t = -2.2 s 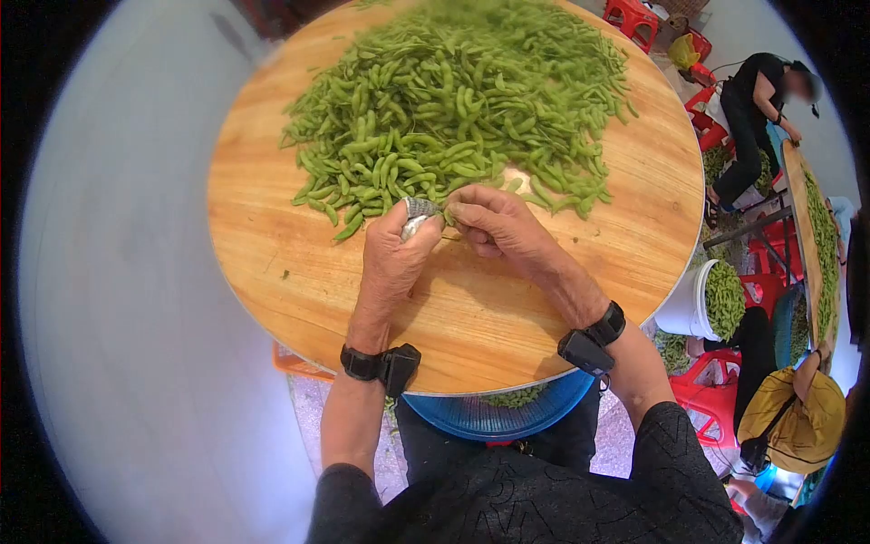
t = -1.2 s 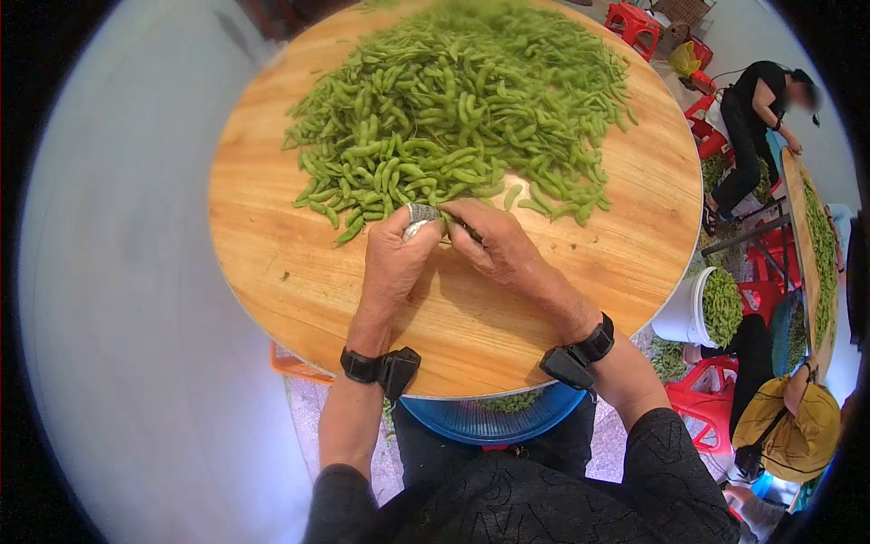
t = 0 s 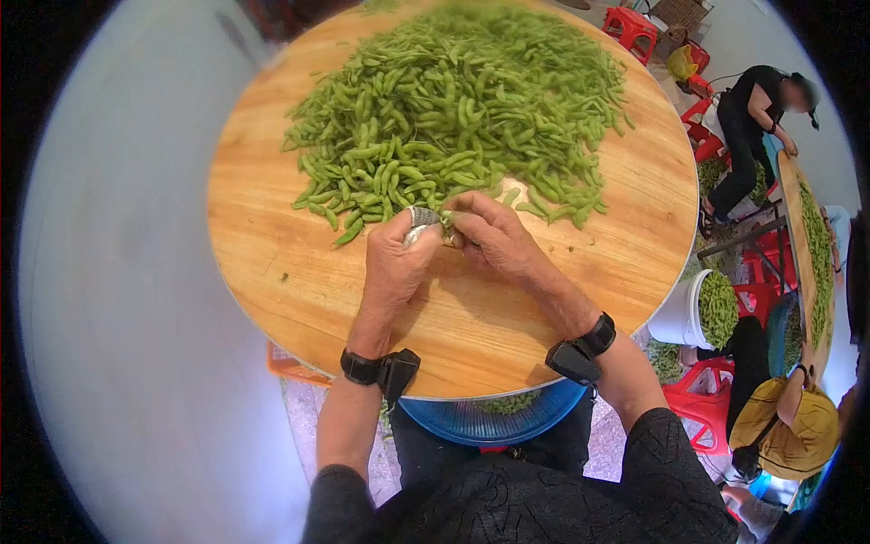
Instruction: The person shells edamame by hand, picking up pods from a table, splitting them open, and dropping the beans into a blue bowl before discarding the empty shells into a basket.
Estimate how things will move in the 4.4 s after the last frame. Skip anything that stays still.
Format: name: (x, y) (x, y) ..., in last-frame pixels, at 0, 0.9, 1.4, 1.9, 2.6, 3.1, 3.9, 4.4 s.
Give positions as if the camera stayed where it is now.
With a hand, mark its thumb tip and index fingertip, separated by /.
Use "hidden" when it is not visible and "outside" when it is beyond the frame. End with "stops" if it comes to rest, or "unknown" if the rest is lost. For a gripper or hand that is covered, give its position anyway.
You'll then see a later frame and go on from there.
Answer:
green edamame pod: (446, 220) (456, 225) (418, 214) (419, 225) (347, 241) (267, 310) (264, 304) (264, 304)
left hand: (435, 229)/(433, 231) (444, 233)/(439, 232) (406, 210)/(409, 220) (404, 214)/(413, 209) (335, 246)/(340, 244) (261, 315)/(260, 313) (363, 262)/(374, 260) (417, 221)/(411, 221)
right hand: (457, 217)/(444, 214) (467, 220)/(453, 218) (473, 213)/(452, 215) (444, 252)/(428, 224) (442, 237)/(432, 250) (444, 233)/(441, 246) (444, 235)/(446, 250) (459, 217)/(452, 219)

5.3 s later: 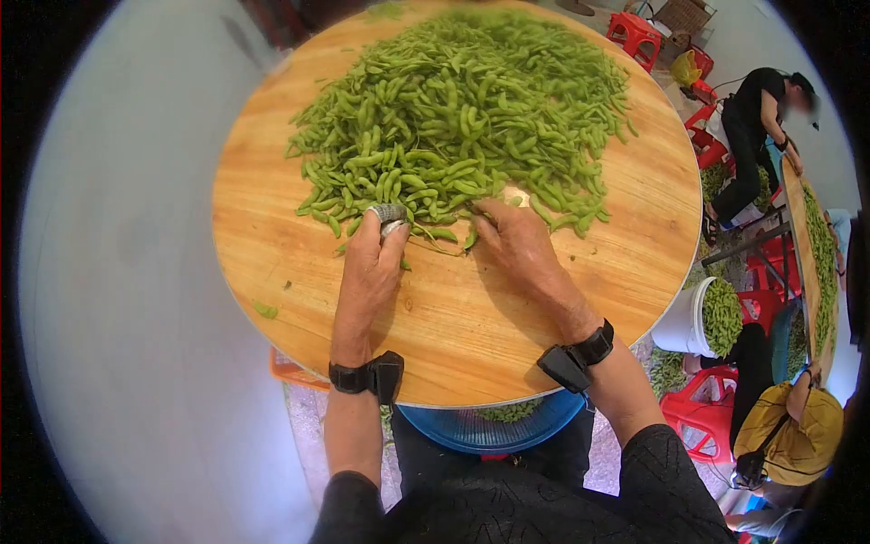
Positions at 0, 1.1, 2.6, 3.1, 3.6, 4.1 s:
green edamame pod: (472, 237) (440, 224) (447, 229) stops
left hand: (399, 228)/(395, 235) (431, 230)/(440, 233) (438, 238)/(443, 242) stops
right hand: (480, 218)/(482, 210) (457, 233)/(456, 220) (458, 251)/(460, 232) (459, 240)/(457, 234) (459, 241)/(456, 253) (459, 232)/(466, 238)

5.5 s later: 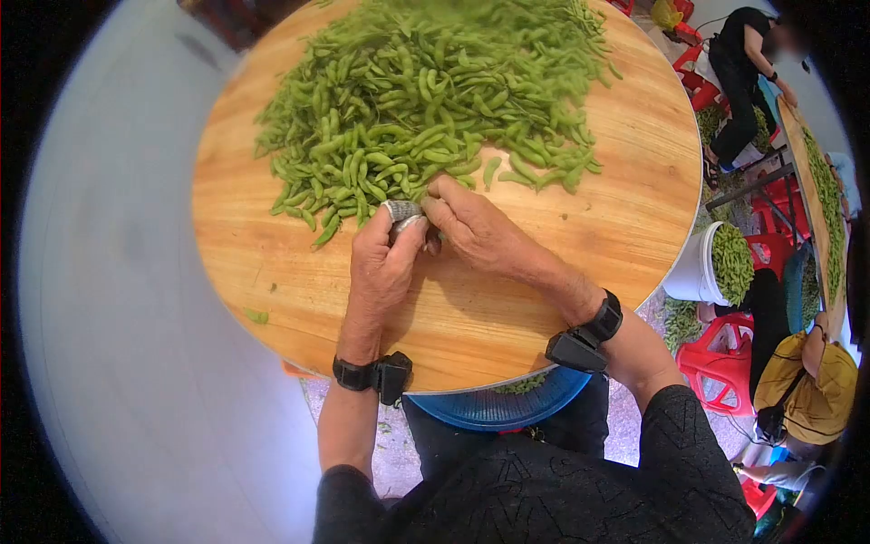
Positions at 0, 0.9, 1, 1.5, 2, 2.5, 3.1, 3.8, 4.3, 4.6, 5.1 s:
green edamame pod: (423, 208) (406, 202) (406, 202) (414, 198) (426, 200) (406, 213) hidden hidden hidden hidden hidden
green edamame pod: hidden hidden hidden hidden hidden hidden hidden hidden (437, 189) (450, 264) (456, 365)
handful of shelled edamame beans: hidden hidden hidden hidden hidden (459, 213) (534, 423) hidden hidden hidden hidden
left hand: (423, 224)/(425, 227) (400, 210)/(404, 214) (406, 216)/(409, 222) (412, 215)/(413, 219) (424, 223)/(420, 228) (398, 211)/(401, 215) (375, 219)/(376, 229) (284, 413)/(284, 405) (297, 409)/(299, 395) (373, 378)/(378, 361) (444, 382)/(455, 375)
right hand: (426, 204)/(433, 214) (429, 219)/(430, 205) (431, 217)/(430, 205) (430, 201)/(426, 215) (434, 199)/(425, 204) (441, 192)/(431, 210) (519, 395)/(526, 428) (510, 378)/(508, 364) (462, 198)/(456, 184) (471, 273)/(462, 259) (483, 376)/(469, 358)

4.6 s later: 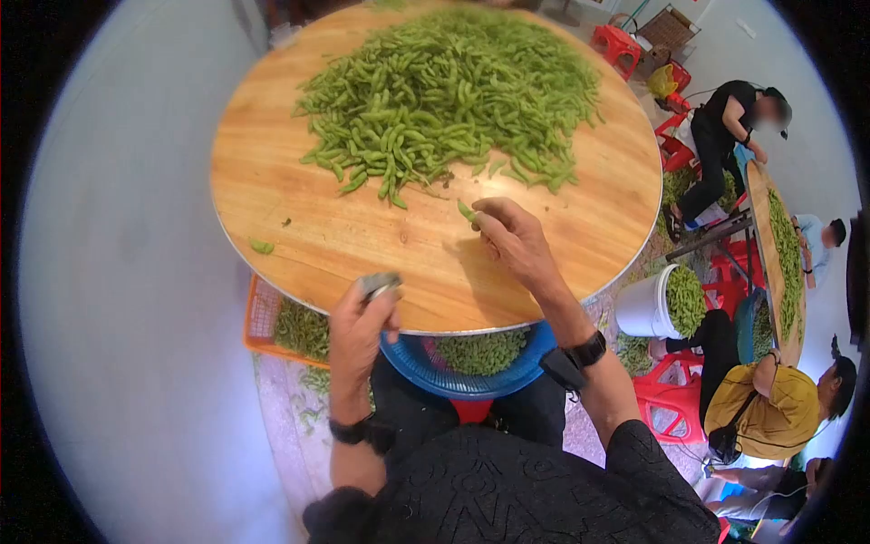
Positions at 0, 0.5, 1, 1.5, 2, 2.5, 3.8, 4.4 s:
green edamame pod: (466, 212) (468, 279) (470, 284) (474, 291) (478, 300) (482, 302) (488, 300) (485, 293)
left hand: (387, 291)/(392, 281) (456, 291)/(464, 290) (460, 294)/(465, 296) (467, 299)/(472, 300) (474, 308)/(475, 307) (476, 309)/(470, 314) (479, 307)/(480, 306) (474, 300)/(476, 303)
right hand: (483, 219)/(473, 213) (488, 291)/(478, 275) (488, 303)/(482, 282) (488, 310)/(485, 285) (491, 313)/(475, 298) (495, 304)/(488, 295) (495, 295)/(484, 290) (512, 292)/(496, 287)

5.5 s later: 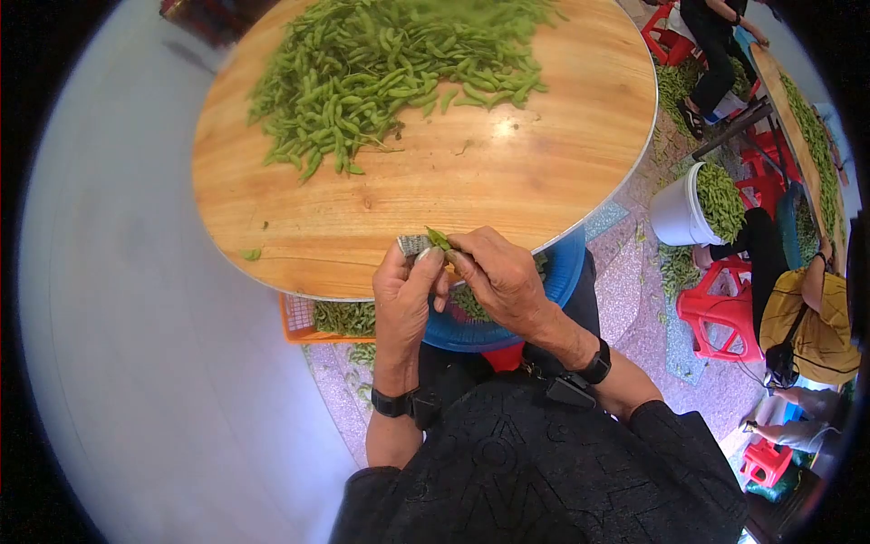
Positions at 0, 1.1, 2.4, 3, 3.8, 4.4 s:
green edamame pod: (439, 241) (449, 248) (456, 266) (438, 275) (357, 307) hidden
left hand: (434, 249)/(439, 249) (443, 260)/(448, 262) (448, 286)/(448, 284) (425, 286)/(429, 286) (351, 317)/(354, 307) (293, 344)/(296, 342)
right hand: (459, 258)/(453, 240) (458, 249)/(450, 261) (463, 260)/(453, 272) (468, 264)/(451, 272) (486, 294)/(463, 292) (500, 272)/(481, 266)

